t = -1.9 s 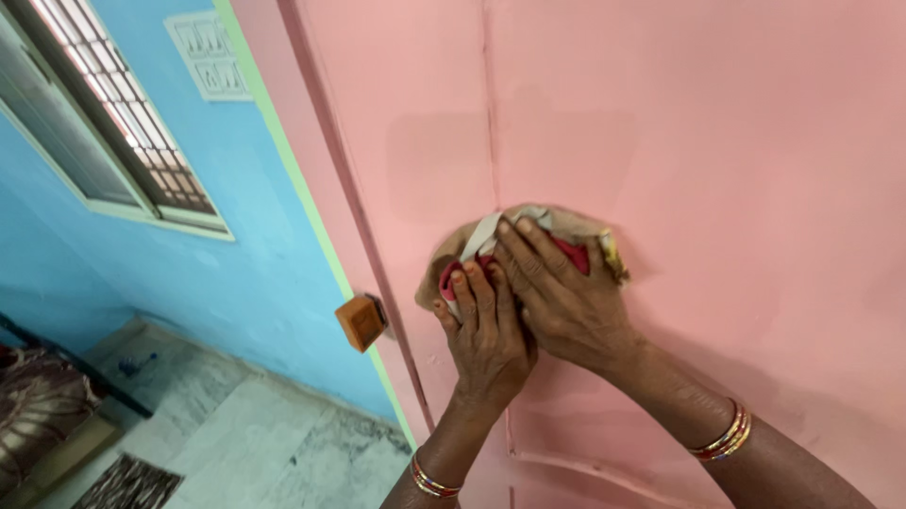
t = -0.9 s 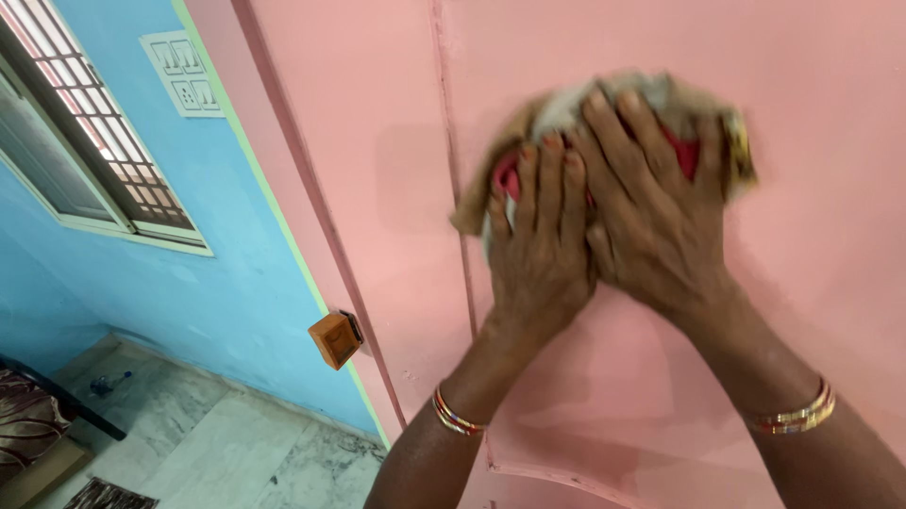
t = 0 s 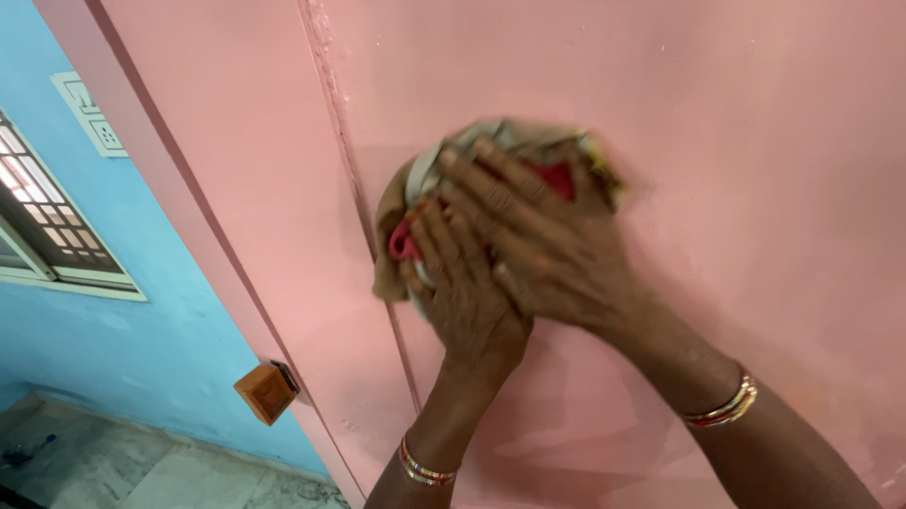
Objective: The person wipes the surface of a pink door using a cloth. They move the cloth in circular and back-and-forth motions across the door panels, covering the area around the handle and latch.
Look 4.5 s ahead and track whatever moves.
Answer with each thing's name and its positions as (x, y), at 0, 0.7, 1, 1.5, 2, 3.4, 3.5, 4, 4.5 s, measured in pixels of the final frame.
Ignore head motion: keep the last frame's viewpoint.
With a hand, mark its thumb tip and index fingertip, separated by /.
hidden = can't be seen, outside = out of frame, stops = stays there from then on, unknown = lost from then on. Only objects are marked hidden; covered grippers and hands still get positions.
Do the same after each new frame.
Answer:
beige, white and red cleaning cloth: (493, 195) (569, 331) (501, 358) (555, 275) (680, 345) (794, 177) (805, 206) (683, 306) (818, 135)
left hand: (505, 254)/(469, 208) (564, 375)/(555, 331) (501, 407)/(475, 363) (583, 354)/(533, 283) (701, 418)/(673, 348) (833, 260)/(779, 175) (838, 286)/(794, 202) (707, 374)/(661, 307) (868, 227)/(777, 138)
right hand: (476, 248)/(440, 182) (562, 351)/(567, 317) (498, 387)/(482, 350) (546, 313)/(539, 261) (670, 373)/(688, 334) (783, 209)/(796, 148) (794, 241)/(813, 184) (679, 336)/(676, 291) (795, 182)/(800, 110)

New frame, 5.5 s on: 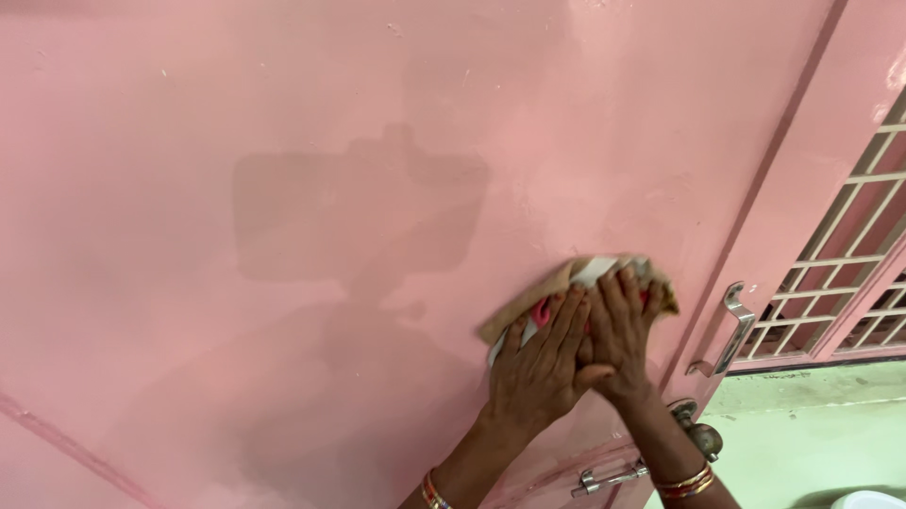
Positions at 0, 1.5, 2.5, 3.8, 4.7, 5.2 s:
beige, white and red cleaning cloth: (580, 300) (719, 263) (680, 185) (720, 245) (748, 58) (657, 166)
left hand: (608, 369)/(581, 300) (759, 342)/(729, 258) (766, 275)/(690, 169) (715, 300)/(735, 238) (748, 116)/(789, 26) (653, 213)/(670, 145)
right hand: (580, 324)/(590, 281) (715, 297)/(745, 240) (670, 214)/(690, 161) (737, 296)/(754, 230) (757, 102)/(804, 33) (671, 203)/(687, 141)

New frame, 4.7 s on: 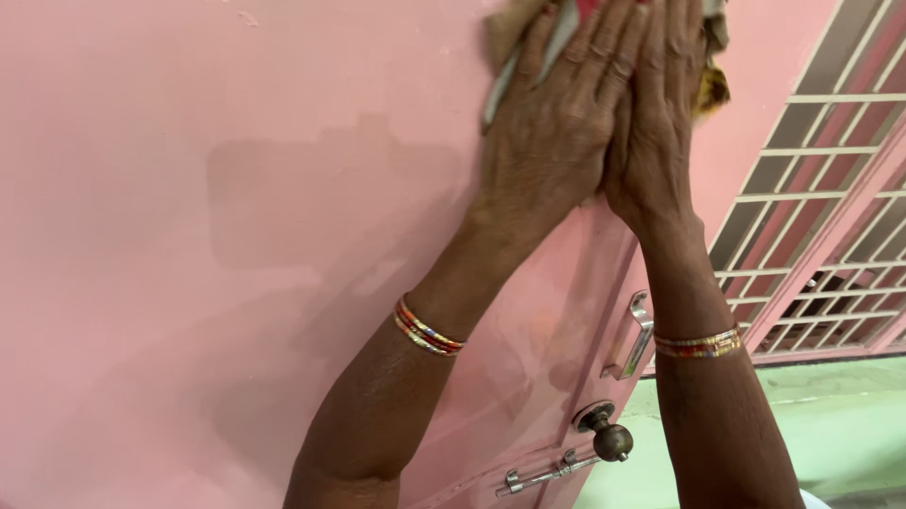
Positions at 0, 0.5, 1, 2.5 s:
beige, white and red cleaning cloth: (609, 35) (534, 138) (565, 19) (419, 84)
left hand: (609, 91)/(636, 3) (532, 185)/(541, 116) (567, 57)/outside (399, 142)/(403, 53)
right hand: (623, 81)/(655, 14) (550, 176)/(560, 114) (580, 51)/outside (428, 124)/(430, 46)

